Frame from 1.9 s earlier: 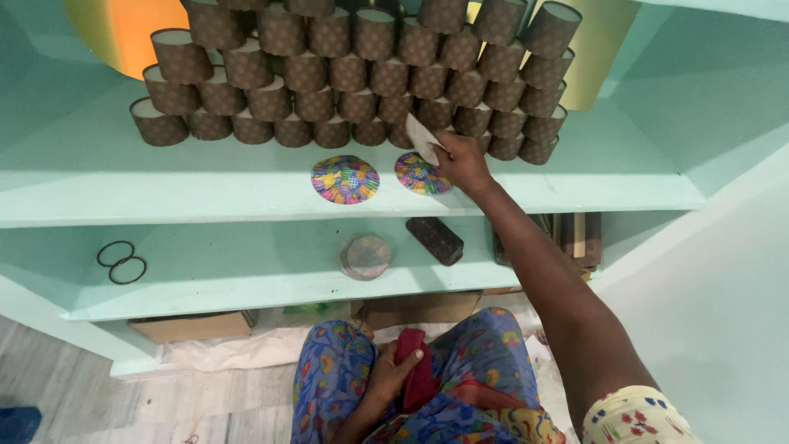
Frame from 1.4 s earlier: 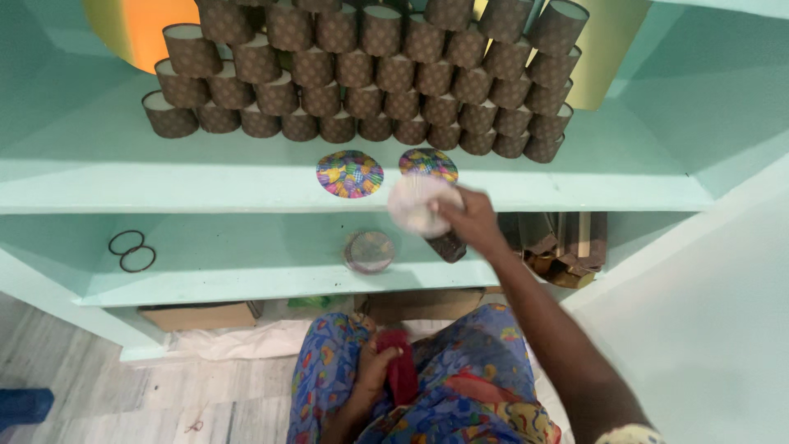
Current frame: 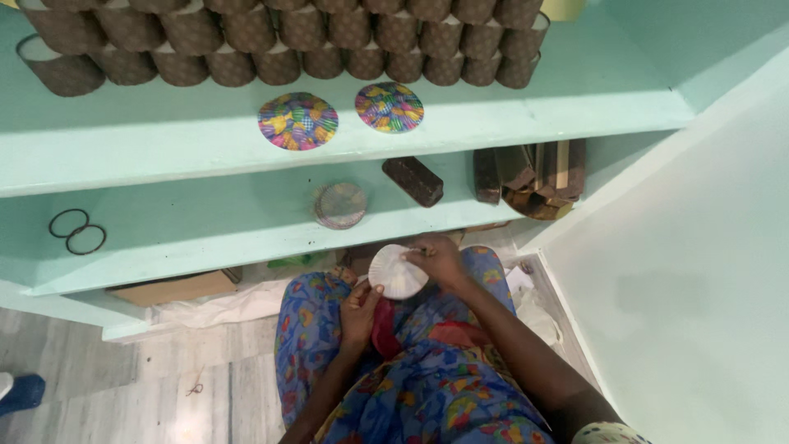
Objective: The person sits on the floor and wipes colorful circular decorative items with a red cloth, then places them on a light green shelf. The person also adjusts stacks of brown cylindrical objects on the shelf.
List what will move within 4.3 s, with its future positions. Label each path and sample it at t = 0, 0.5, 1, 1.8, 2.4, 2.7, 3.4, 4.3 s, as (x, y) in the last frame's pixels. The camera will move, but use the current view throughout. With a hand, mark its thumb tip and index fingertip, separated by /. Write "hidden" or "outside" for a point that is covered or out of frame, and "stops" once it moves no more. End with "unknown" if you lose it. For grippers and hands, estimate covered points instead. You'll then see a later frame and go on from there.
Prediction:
red cloth: (385, 328) (385, 328) (385, 328) (385, 328) (385, 328) (381, 319) (391, 291) (388, 302)
colorful round paper liner: (397, 271) (399, 105) (344, 106) (339, 96) (349, 101) (349, 101) (349, 101) (363, 101)
left hand: (379, 287)/(383, 282) (377, 284)/(381, 280) (378, 285)/(382, 281) (381, 284)/(385, 283) (372, 282)/(380, 283) (349, 283)/(364, 275) (348, 186)/(341, 159) (384, 116)/(355, 84)
right hand: (405, 253)/(408, 247) (429, 121)/(432, 116) (367, 122)/(358, 113) (334, 167)/(325, 128) (330, 210)/(322, 174) (377, 316)/(370, 278) (388, 290)/(385, 267) (387, 308)/(378, 288)

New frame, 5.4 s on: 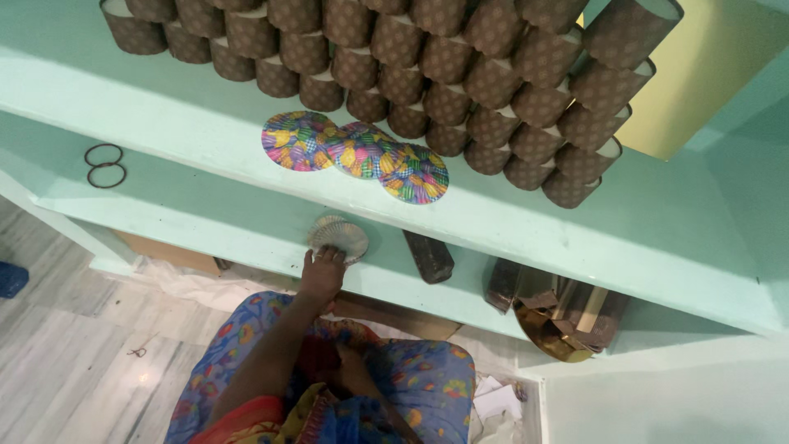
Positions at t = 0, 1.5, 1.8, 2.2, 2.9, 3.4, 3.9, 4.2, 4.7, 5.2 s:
red cloth: (318, 360) (369, 329) (370, 337) (353, 377) (373, 352) (356, 354) (351, 353) (350, 354) (345, 356) (342, 358)
colorful round paper liner: (338, 241) (352, 298) (358, 325) (363, 339) (307, 288) (230, 128) (250, 119) (247, 119) (325, 116) (369, 146)
left hand: (343, 267)/(341, 254) (353, 313)/(361, 298) (356, 341)/(368, 324) (347, 338)/(354, 338) (288, 293)/(293, 296) (205, 130)/(207, 118) (219, 107)/(209, 82) (216, 112)/(214, 88) (294, 116)/(298, 103) (350, 141)/(349, 128)
right hand: (313, 376)/(316, 346) (370, 334)/(389, 312) (382, 339)/(389, 320) (374, 342)/(367, 330) (395, 347)/(398, 325) (372, 344)/(372, 324) (362, 342)/(362, 324) (359, 343)/(359, 325) (354, 346)/(353, 327) (351, 348)/(350, 327)

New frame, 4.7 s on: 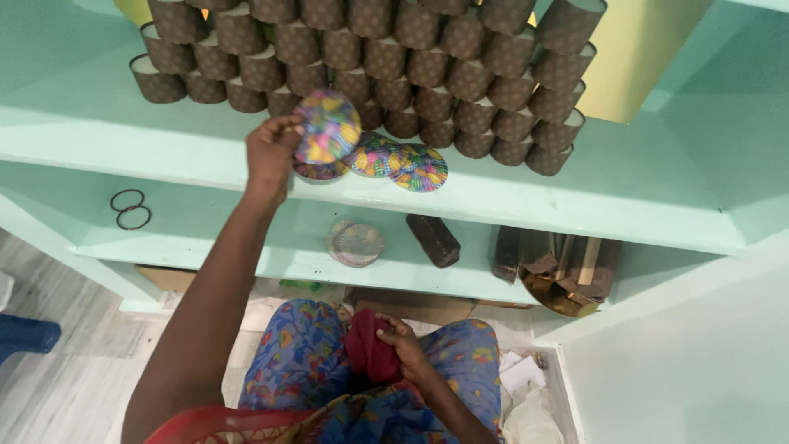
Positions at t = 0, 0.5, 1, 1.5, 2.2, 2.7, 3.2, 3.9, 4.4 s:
colorful round paper liner: (418, 168) (418, 168) (418, 168) (418, 168) (439, 181) (446, 187) hidden hidden hidden
colorful round paper liner: (325, 127) (366, 147) (374, 152) (381, 157) (393, 179) (398, 162) (455, 191) (412, 164) (312, 155)
left hand: (301, 131)/(302, 121) (349, 144)/(347, 135) (373, 170)/(368, 130) (366, 184)/(383, 135) (380, 223)/(397, 158) (377, 176)/(397, 141) (450, 208)/(461, 169) (381, 171)/(415, 139) (322, 178)/(313, 140)

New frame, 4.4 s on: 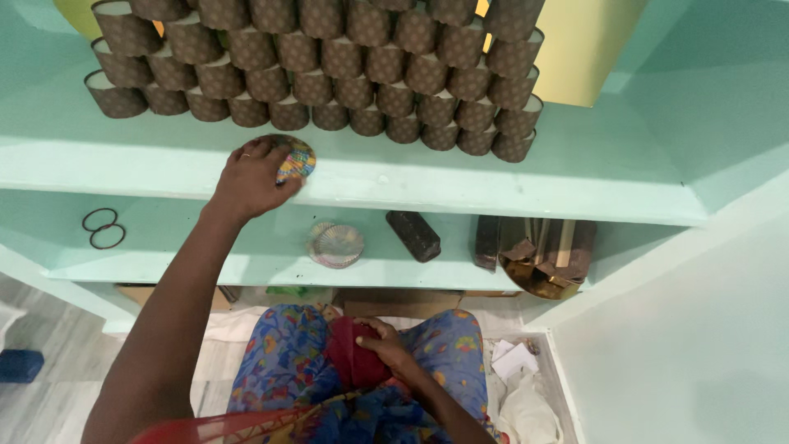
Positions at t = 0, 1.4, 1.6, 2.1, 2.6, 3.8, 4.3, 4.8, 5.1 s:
red cloth: (356, 353) (358, 180) (350, 172) (369, 186) stops
colorful round paper liner: (287, 159) (301, 196) (316, 227) (383, 310) (396, 325) (392, 335) (384, 328) (391, 330) (389, 340)
left hand: (299, 182)/(286, 144) (278, 202)/(287, 192) (296, 232)/(304, 217) (373, 309)/(378, 300) (382, 324)/(387, 309) (378, 325)/(381, 318) (372, 321)/(378, 304) (375, 332)/(379, 335) (379, 330)/(383, 335)
right hand: (357, 339)/(354, 323) (358, 187)/(356, 163) (359, 178)/(364, 151) (397, 308)/(397, 302) (412, 319)/(412, 313) (422, 317)/(424, 303) (418, 344)/(406, 334) (413, 336)/(410, 331) (405, 341)/(404, 332)

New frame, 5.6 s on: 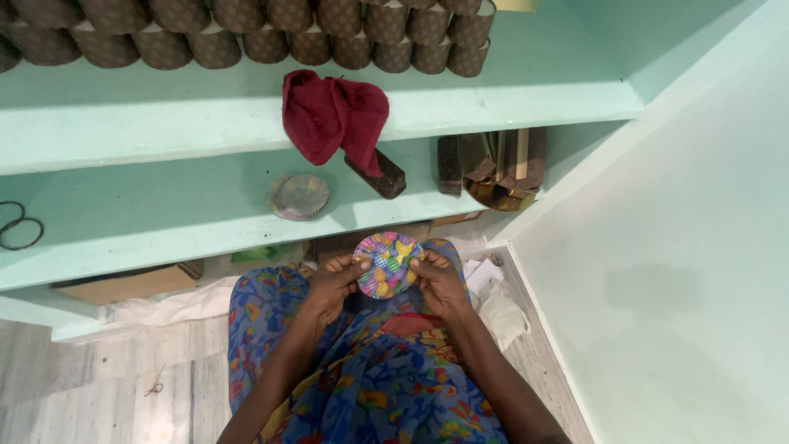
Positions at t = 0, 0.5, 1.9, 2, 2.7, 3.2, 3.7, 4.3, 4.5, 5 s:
red cloth: (334, 117) (334, 117) (334, 117) (334, 117) (334, 117) (334, 117) (360, 141) (333, 195) (329, 275) (365, 248)
colorful round paper liner: (387, 264) (425, 227) (518, 66) (512, 67) (521, 72) stops
colorful round paper liner: hidden hidden hidden hidden (313, 199) (317, 208) (322, 217) (341, 265) (358, 250) (352, 292)
left hand: (367, 261)/(374, 262) (355, 257)/(367, 253) (325, 262)/(328, 255) (324, 258)/(327, 252) (333, 225)/(318, 202) (309, 221)/(307, 223) (298, 213)/(305, 217) (304, 247)/(311, 252) (319, 259)/(330, 248) (318, 281)/(322, 278)
right hand: (413, 261)/(412, 258) (453, 216)/(448, 213) (532, 65)/(536, 49) (522, 70)/(523, 60) (392, 216)/(391, 205) (399, 194)/(402, 181) (361, 204)/(370, 188) (353, 218)/(354, 197) (340, 296)/(340, 271) (371, 258)/(371, 249)

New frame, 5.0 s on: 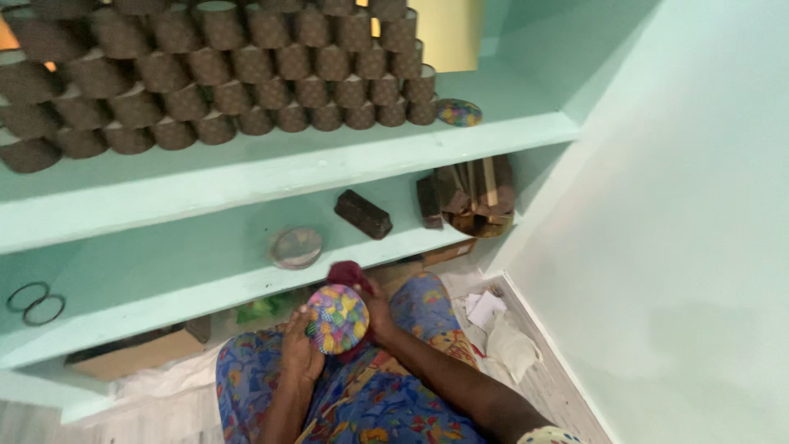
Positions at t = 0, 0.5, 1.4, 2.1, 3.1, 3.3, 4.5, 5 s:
red cloth: (349, 279) (380, 332) (381, 306) (383, 286) (374, 290) (371, 289) (365, 298) (369, 290)
colorful round paper liner: (337, 318) (347, 320) (344, 286) (343, 241) stops
colorful round paper liner: hidden hidden hidden hidden (288, 243) (291, 244) (281, 238) (306, 275)
left hand: (305, 313)/(309, 310) (323, 308)/(323, 310) (317, 278)/(321, 275) (347, 277)/(345, 268) (297, 253)/(292, 258) (296, 250)/(283, 255) (288, 241)/(280, 239) (305, 274)/(305, 275)
right hand: (354, 286)/(354, 278) (357, 309)/(346, 303) (372, 282)/(366, 284) (387, 267)/(381, 265) (372, 268)/(366, 266) (369, 268)/(363, 265) (360, 281)/(355, 273) (366, 274)/(370, 263)

